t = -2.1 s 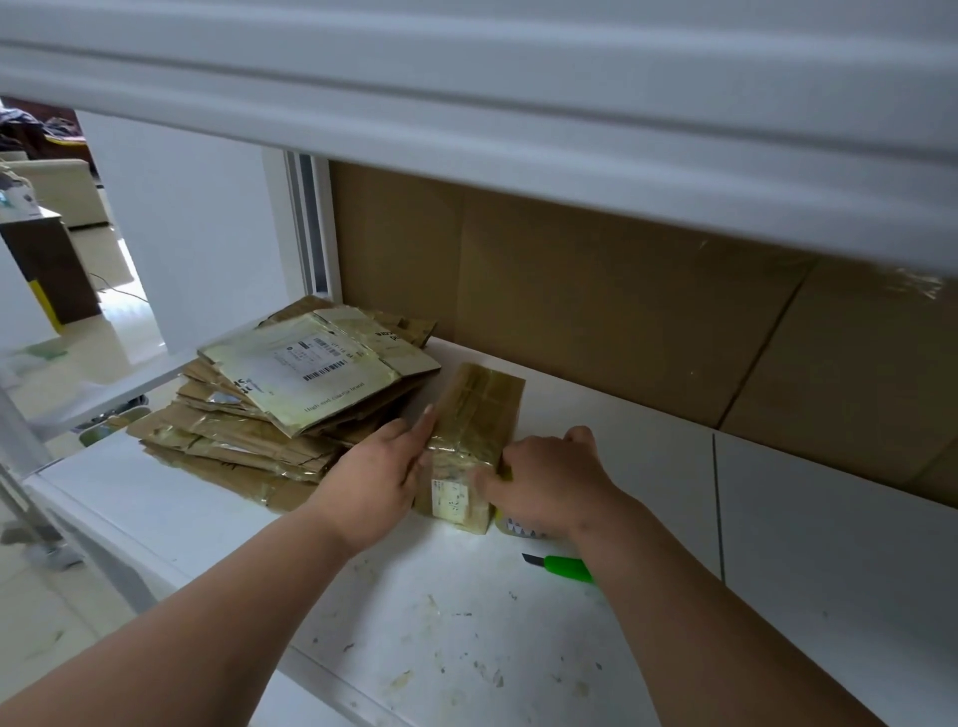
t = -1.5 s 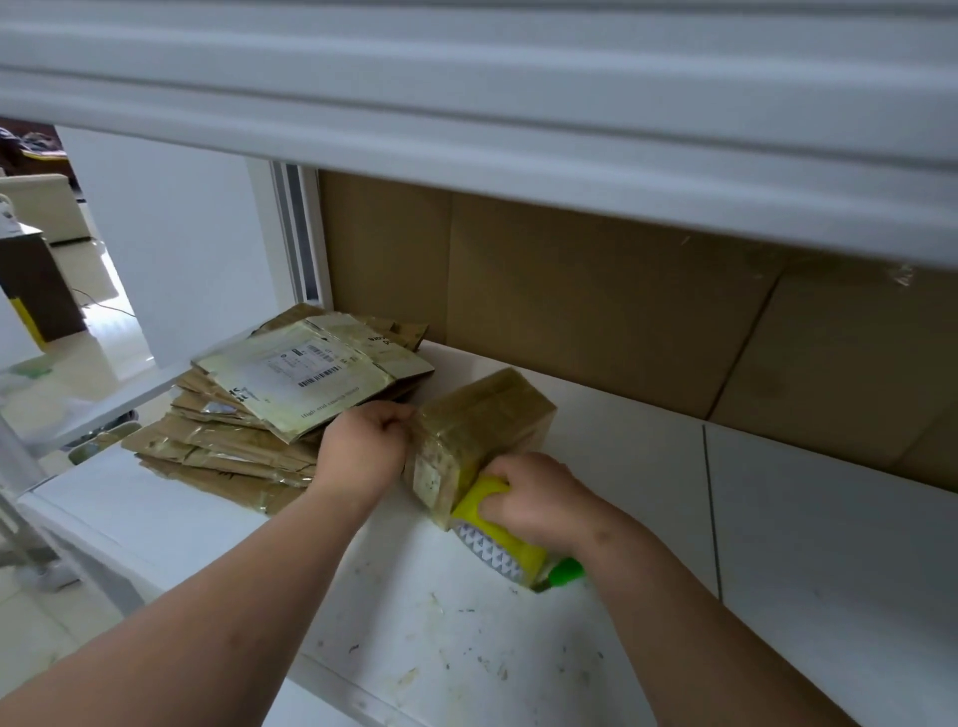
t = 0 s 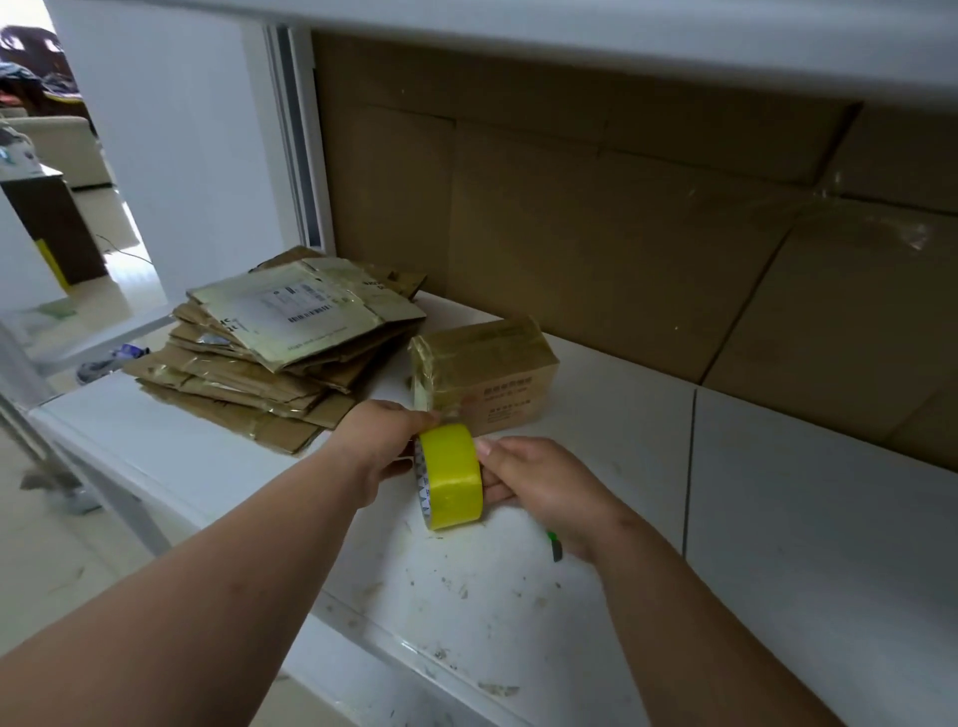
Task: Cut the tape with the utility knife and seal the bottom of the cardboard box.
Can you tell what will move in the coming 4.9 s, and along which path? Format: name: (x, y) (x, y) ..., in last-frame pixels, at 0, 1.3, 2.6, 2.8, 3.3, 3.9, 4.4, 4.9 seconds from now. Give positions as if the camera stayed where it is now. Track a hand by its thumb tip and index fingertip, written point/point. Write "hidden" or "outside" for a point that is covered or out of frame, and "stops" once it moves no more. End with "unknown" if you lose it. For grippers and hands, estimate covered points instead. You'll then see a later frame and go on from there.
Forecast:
small brown cardboard box: (482, 375) (482, 375) (482, 375) (482, 375) (482, 375) (482, 375) (506, 355) (492, 361)
yellow tape roll: (448, 475) (453, 482) (448, 478) (447, 477) (426, 479) (423, 489) (427, 487) (393, 484)
green utility knife: (554, 543) (463, 352) (456, 391) (442, 396) (489, 392) (522, 438) (532, 461) (532, 461)
left hand: (443, 415)/(431, 425) (450, 431)/(449, 420) (448, 423)/(445, 418) (447, 423)/(444, 419) (440, 426)/(448, 415) (448, 437)/(444, 427) (453, 430)/(441, 426) (427, 430)/(416, 428)
right hand: (475, 445)/(461, 469) (476, 360)/(484, 350) (469, 373)/(474, 387) (452, 374)/(457, 383) (498, 386)/(495, 386) (540, 433)/(531, 438) (464, 379)/(475, 328) (446, 384)/(472, 338)

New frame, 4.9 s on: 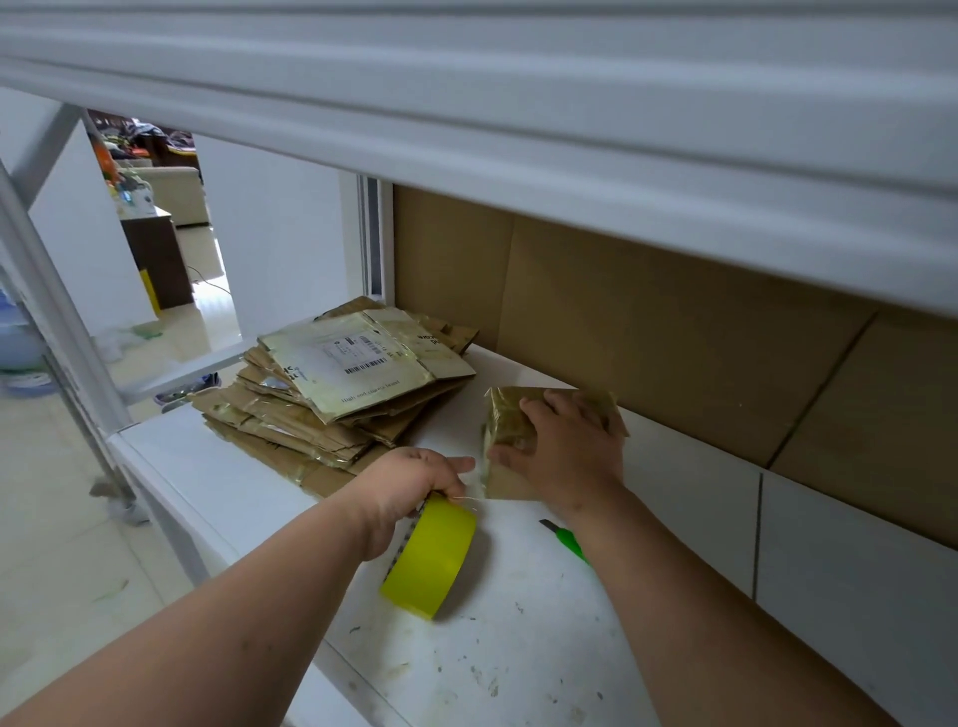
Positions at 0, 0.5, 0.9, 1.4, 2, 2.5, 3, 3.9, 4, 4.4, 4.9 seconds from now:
small brown cardboard box: (542, 438) (544, 444) (510, 443) (501, 464) (482, 493) (490, 493) (490, 493) (490, 493) (490, 493) (490, 493) (496, 484)
yellow tape roll: (430, 556) (458, 543) (439, 521) (390, 535) (377, 554) (427, 495) (455, 524) (591, 547) (596, 556) (567, 562) (561, 575)
left hand: (468, 500)/(458, 498) (487, 487)/(473, 487) (461, 460)/(461, 453) (440, 476)/(437, 472) (423, 486)/(416, 490) (428, 411)/(435, 419) (389, 379)/(391, 386) (414, 434)/(417, 453) (418, 444)/(424, 468) (440, 451)/(401, 470) (466, 446)/(443, 467)
right hand: (491, 449)/(520, 402) (532, 440)/(571, 379) (536, 469)/(557, 392) (502, 452)/(527, 426) (496, 519)/(515, 448) (474, 455)/(463, 480) (454, 511)/(466, 525) (582, 488)/(577, 506) (585, 496)/(589, 521) (517, 511)/(557, 538) (530, 499)/(535, 509)

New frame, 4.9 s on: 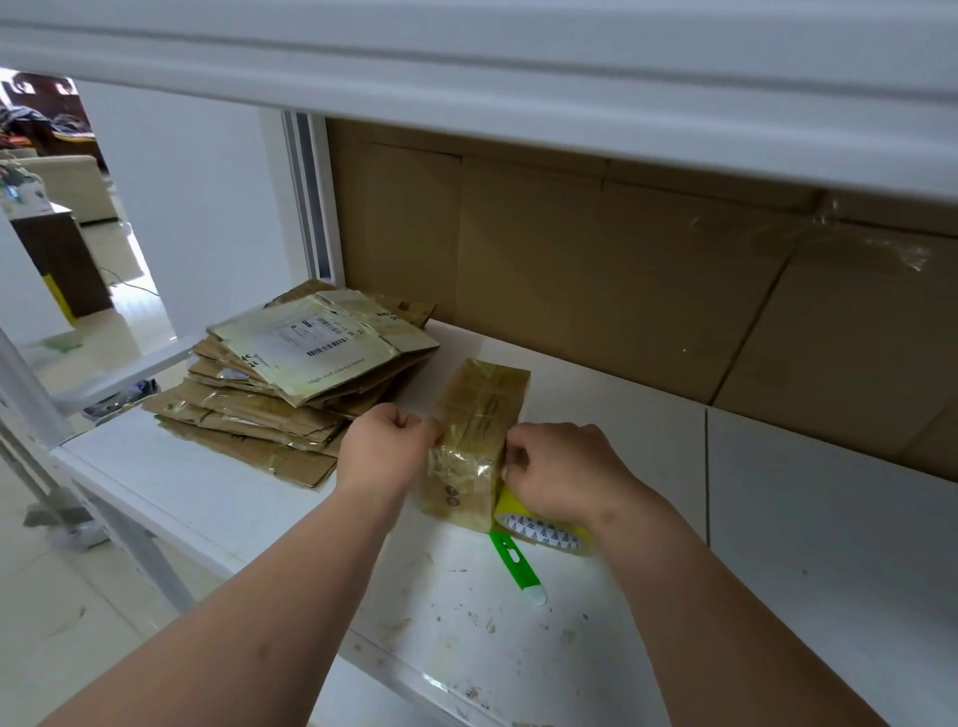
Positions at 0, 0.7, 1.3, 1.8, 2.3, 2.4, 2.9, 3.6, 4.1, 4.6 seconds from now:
small brown cardboard box: (474, 441) (479, 436) (480, 435) (477, 415) (491, 404) (493, 406) (502, 408) stops
yellow tape roll: (542, 517) (540, 511) (538, 517) (508, 495) (476, 484) (464, 479) (455, 478) stops
green utility knife: (515, 561) (515, 561) (515, 561) (515, 561) (515, 561) (515, 561) (515, 561) (530, 507) (476, 410) (456, 414)
left hand: (440, 412)/(420, 434) (474, 447)/(446, 393) (440, 442)/(448, 403) (408, 406)/(424, 377) (461, 428)/(438, 382) (457, 420)/(438, 375) (436, 437)/(440, 436) (443, 426)/(438, 431) (440, 431)/(440, 429) (446, 428)/(446, 430)
right hand: (506, 453)/(511, 462) (493, 462)/(510, 466) (478, 457)/(507, 463) (488, 471)/(479, 432) (474, 477)/(474, 454) (472, 490)/(462, 471) (462, 491)/(453, 473) (528, 507)/(541, 515) (473, 404)/(469, 410) (461, 405)/(466, 421)

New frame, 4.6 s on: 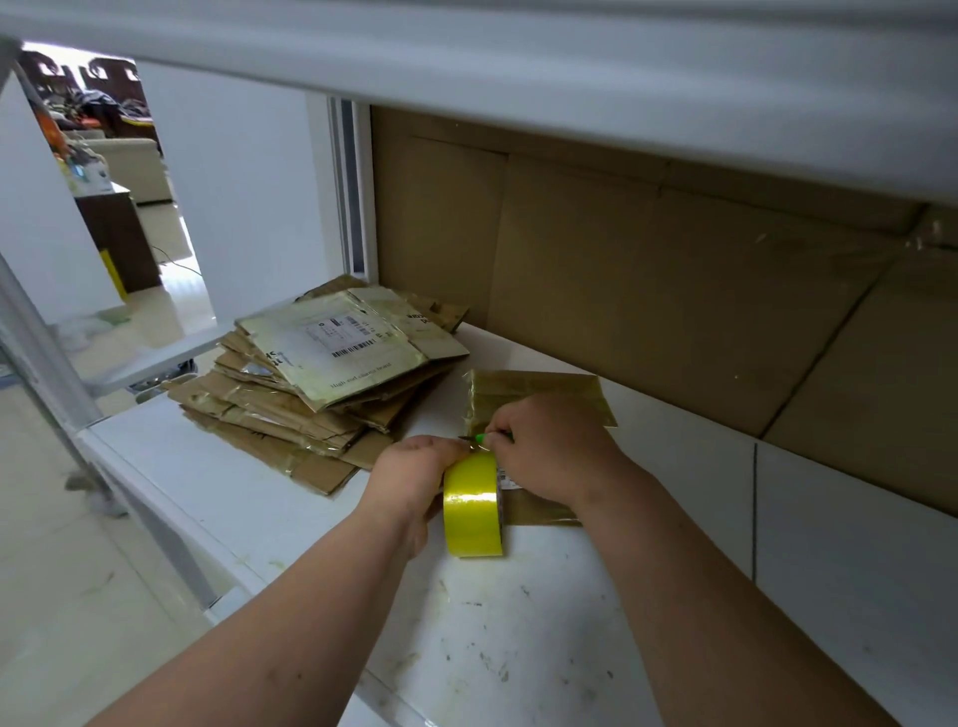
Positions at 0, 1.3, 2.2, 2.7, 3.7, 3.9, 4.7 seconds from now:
small brown cardboard box: (531, 427) (531, 427) (541, 447) (542, 453) (553, 420) stops
yellow tape roll: (473, 505) (473, 502) (475, 509) (436, 522) (498, 496) (508, 505) (575, 532)
green utility knife: (484, 439) (520, 443) (574, 585) stops
left hand: (471, 446)/(470, 448) (464, 449)/(469, 449) (470, 449)/(474, 453) (446, 457)/(450, 462) (504, 421)/(518, 428) (504, 426)/(517, 430) (542, 413)/(520, 371)
right hand: (489, 425)/(492, 441) (524, 436)/(530, 456) (504, 442)/(518, 386) (487, 439)/(514, 396) (528, 455)/(526, 451) (533, 467)/(538, 472) (588, 458)/(592, 471)

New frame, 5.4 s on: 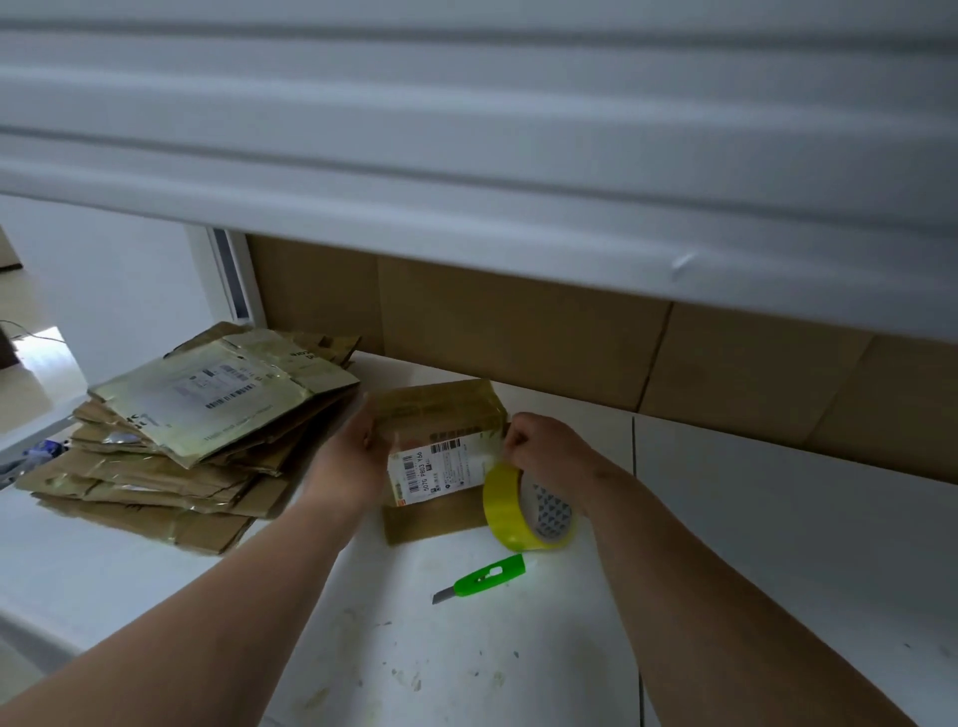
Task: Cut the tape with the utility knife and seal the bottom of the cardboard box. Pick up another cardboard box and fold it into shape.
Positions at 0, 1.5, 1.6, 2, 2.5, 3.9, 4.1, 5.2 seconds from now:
small brown cardboard box: (439, 450) (451, 417) (452, 411) (427, 407) (389, 384) (349, 394) stops
yellow tape roll: (528, 505) (515, 513) (503, 512) (497, 510) (426, 502) (373, 555) (436, 535) outside
white printed cardboard box: (222, 393) (222, 393) (222, 393) (222, 393) (222, 393) (198, 278) (326, 412) (283, 606)
left hand: (387, 423)/(393, 397) (414, 389)/(420, 394) (424, 392)/(429, 404) (436, 388)/(431, 394) (372, 390)/(389, 362) (48, 268)/(91, 269) (197, 346)/(230, 346) (227, 598)/(283, 497)
right hand: (507, 449)/(502, 452) (513, 460)/(519, 465) (504, 455)/(500, 457) (478, 454)/(474, 450) (429, 449)/(416, 441) (383, 476)/(390, 490) (451, 458)/(462, 463) (390, 658)/(374, 697)

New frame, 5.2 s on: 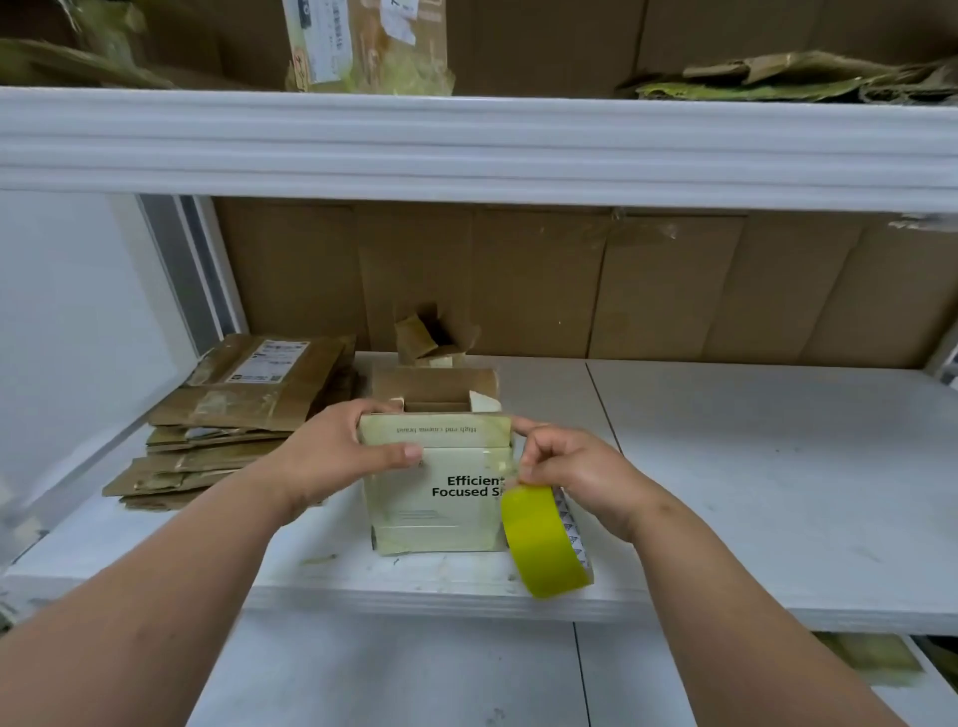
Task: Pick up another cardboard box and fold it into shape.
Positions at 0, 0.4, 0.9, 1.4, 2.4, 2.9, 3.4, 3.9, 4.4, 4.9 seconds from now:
yellow tape roll: (546, 540) (552, 535) (546, 479) (522, 452) (468, 443) (457, 410) (467, 390) (529, 390) (549, 393) (571, 432)
left hand: (434, 444)/(411, 413) (409, 424)/(392, 418) (408, 429)/(395, 362) (419, 421)/(416, 406) (408, 399)/(397, 415) (396, 393)/(388, 411) (360, 402)/(366, 411) (346, 407)/(368, 415) (340, 415)/(367, 414) (345, 420)/(357, 412)
right hand: (516, 480)/(528, 480) (515, 471)/(521, 477) (528, 421)/(537, 422) (476, 409)/(485, 403) (406, 394)/(429, 411) (459, 446)/(484, 436) (470, 353)/(483, 381) (528, 367)/(508, 348) (530, 364)/(517, 358) (514, 415)/(514, 413)

